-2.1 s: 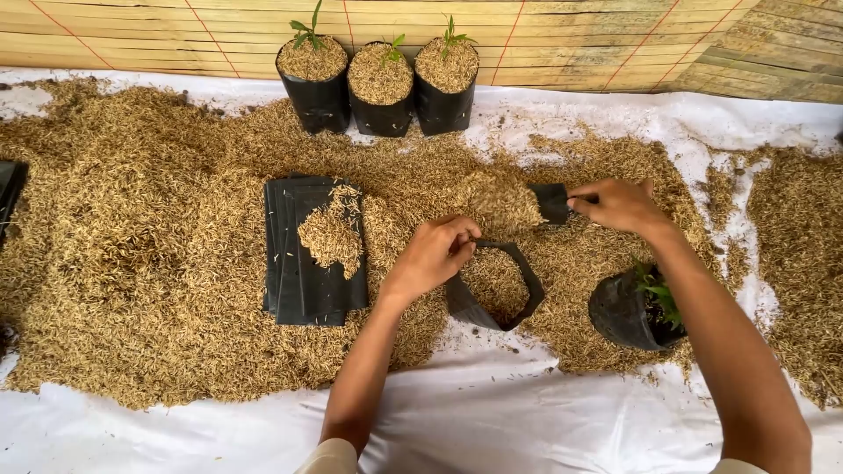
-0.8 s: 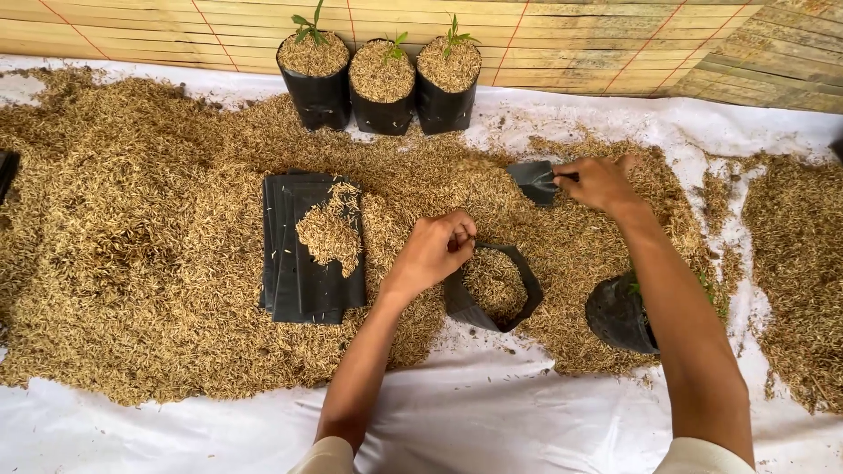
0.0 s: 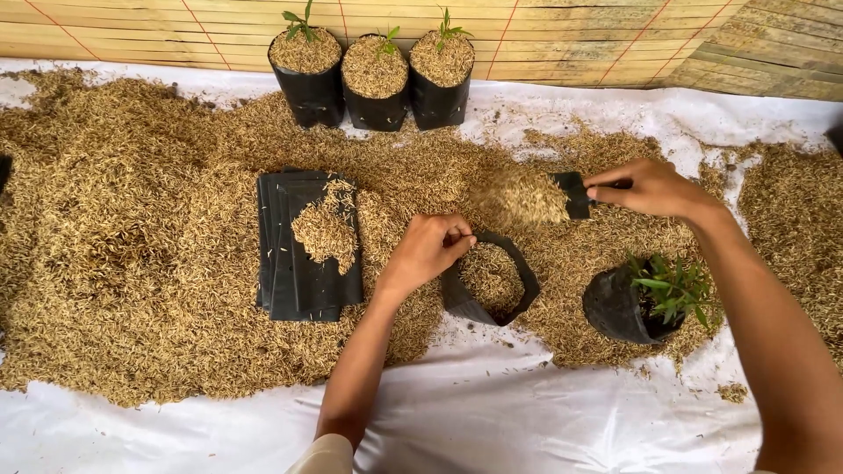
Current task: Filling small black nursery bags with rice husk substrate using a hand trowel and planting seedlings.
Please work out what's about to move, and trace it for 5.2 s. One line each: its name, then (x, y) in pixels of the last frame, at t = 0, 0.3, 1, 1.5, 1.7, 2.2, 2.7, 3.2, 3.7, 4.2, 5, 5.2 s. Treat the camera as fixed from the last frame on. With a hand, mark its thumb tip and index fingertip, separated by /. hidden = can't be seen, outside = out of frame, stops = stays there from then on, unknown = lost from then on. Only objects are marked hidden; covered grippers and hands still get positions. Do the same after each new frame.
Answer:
dark metal hand trowel: (569, 195) (558, 253) (580, 172) (515, 178) (550, 174) (570, 238) (606, 261) (651, 221) (585, 253) (579, 264) (576, 283) (564, 281)
right hand: (594, 193)/(583, 185) (582, 248)/(569, 241) (598, 169)/(599, 162) (529, 181)/(529, 175) (561, 171)/(567, 165) (592, 233)/(582, 225) (628, 254)/(651, 248) (602, 239)/(620, 216) (562, 256)/(560, 249) (565, 264)/(565, 248) (554, 267)/(540, 265) (544, 269)/(529, 271)

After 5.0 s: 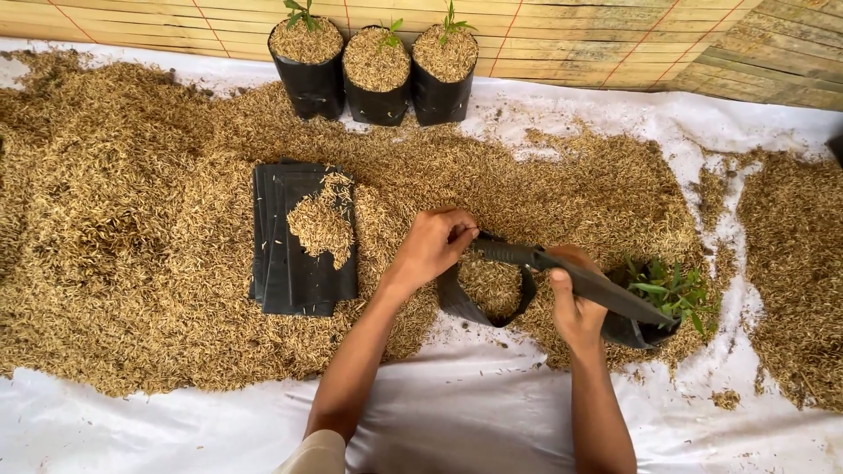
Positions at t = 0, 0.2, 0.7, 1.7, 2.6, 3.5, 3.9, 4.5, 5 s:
dark metal hand trowel: (577, 279) (564, 277) (541, 298) (553, 333) (577, 299) (562, 278) (534, 276) (517, 292) (534, 306)
right hand: (555, 262)/(540, 260) (544, 264)/(529, 266) (527, 290)/(515, 298) (529, 332)/(526, 325) (560, 289)/(549, 294) (552, 264)/(535, 267) (533, 274)/(521, 279) (507, 285)/(492, 287) (513, 297)/(510, 298)

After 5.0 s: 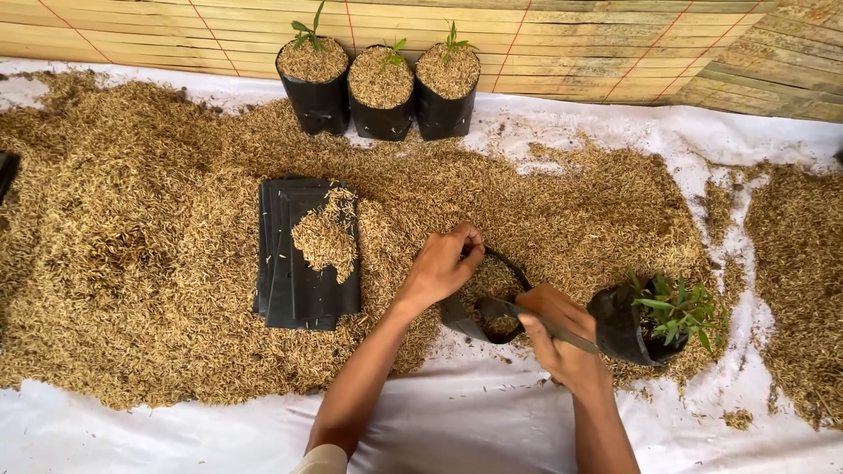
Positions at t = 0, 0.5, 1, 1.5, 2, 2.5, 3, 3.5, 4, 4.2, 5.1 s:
dark metal hand trowel: (540, 323) (563, 335) (616, 292) (600, 290) (566, 298) (557, 291) (590, 208) (538, 167) (516, 169) (551, 170) (597, 198)
left hand: (471, 255)/(478, 252) (471, 256)/(479, 251) (478, 256)/(479, 254) (475, 255)/(478, 254) (474, 255)/(477, 254) (476, 255)/(479, 254) (481, 242)/(483, 246) (467, 227)/(470, 228) (449, 216)/(454, 218) (448, 215)/(454, 220) (465, 242)/(469, 240)
right hand: (519, 314)/(516, 315) (539, 326)/(534, 325) (597, 288)/(595, 275) (570, 288)/(575, 264) (543, 286)/(536, 285) (505, 286)/(528, 308) (580, 237)/(592, 226) (562, 192)/(557, 171) (533, 168)/(533, 166) (565, 171)/(566, 166) (624, 188)/(621, 187)

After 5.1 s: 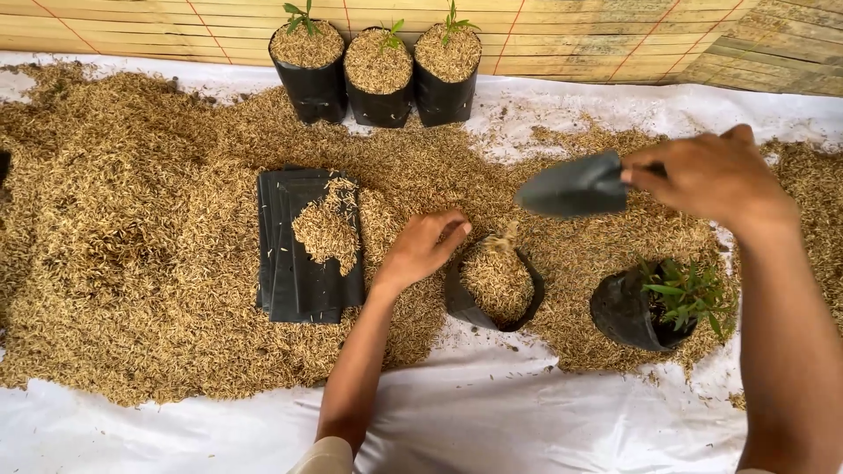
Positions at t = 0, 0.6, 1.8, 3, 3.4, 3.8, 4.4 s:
dark metal hand trowel: (601, 182) (485, 153) (563, 239) (453, 156) (466, 149) (553, 173) (541, 225)
left hand: (465, 229)/(469, 226) (461, 244)/(472, 239) (462, 226)/(463, 233) (496, 303)/(500, 228) (485, 295)/(489, 221) (450, 215)/(465, 203) (467, 225)/(475, 217)
right hand: (629, 171)/(625, 169) (502, 161)/(491, 154) (596, 233)/(587, 237) (470, 165)/(456, 150) (481, 145)/(484, 141) (579, 165)/(569, 165) (557, 222)/(551, 207)

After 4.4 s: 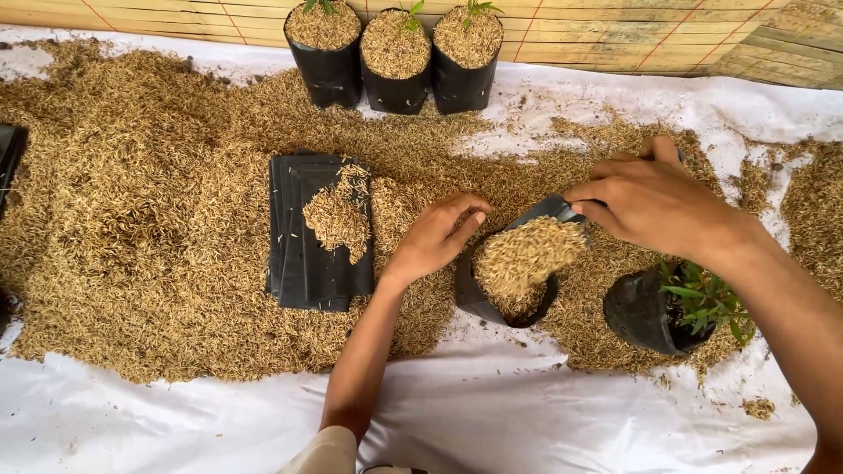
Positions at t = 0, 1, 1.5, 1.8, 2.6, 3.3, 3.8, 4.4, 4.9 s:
dark metal hand trowel: (558, 219) (652, 211) (620, 264) (600, 308) (596, 294) (619, 305) (623, 294) (645, 295) (592, 328)
left hand: (481, 217)/(489, 208) (508, 227)/(517, 211) (497, 207)/(534, 225) (491, 202)/(536, 227) (483, 199)/(536, 225) (502, 207)/(540, 234) (503, 209)/(539, 235) (501, 205)/(539, 232) (489, 214)/(533, 242)
right hand: (575, 217)/(569, 200) (623, 219)/(634, 203) (603, 270)/(607, 243) (571, 296)/(548, 290) (575, 277)/(562, 262) (595, 290)/(578, 271) (602, 282)/(589, 265) (620, 292)/(614, 270) (571, 326)/(561, 315)

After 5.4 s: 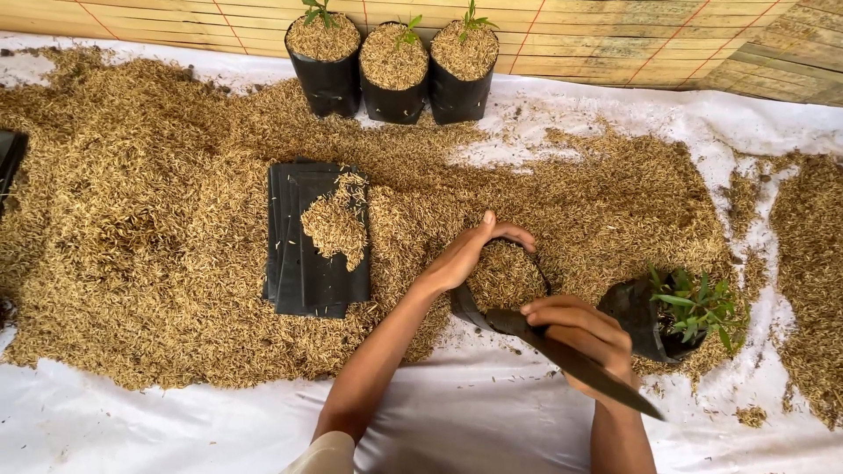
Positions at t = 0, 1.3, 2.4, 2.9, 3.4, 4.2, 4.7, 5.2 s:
dark metal hand trowel: (569, 357) (574, 303) (626, 239) (620, 237) (594, 238) (574, 241) (591, 237) (619, 226)
left hand: (485, 218)/(531, 246) (483, 210)/(535, 235) (480, 205)/(528, 231) (484, 206)/(531, 235) (485, 207)/(529, 235) (487, 207)/(529, 235) (483, 207)/(528, 234) (446, 192)/(504, 209)
right hand: (536, 336)/(535, 337) (551, 282)/(537, 276) (618, 240)/(611, 232) (620, 238)/(610, 233) (593, 240)/(586, 235) (569, 244)/(565, 244) (591, 244)/(581, 244) (597, 244)/(596, 228)

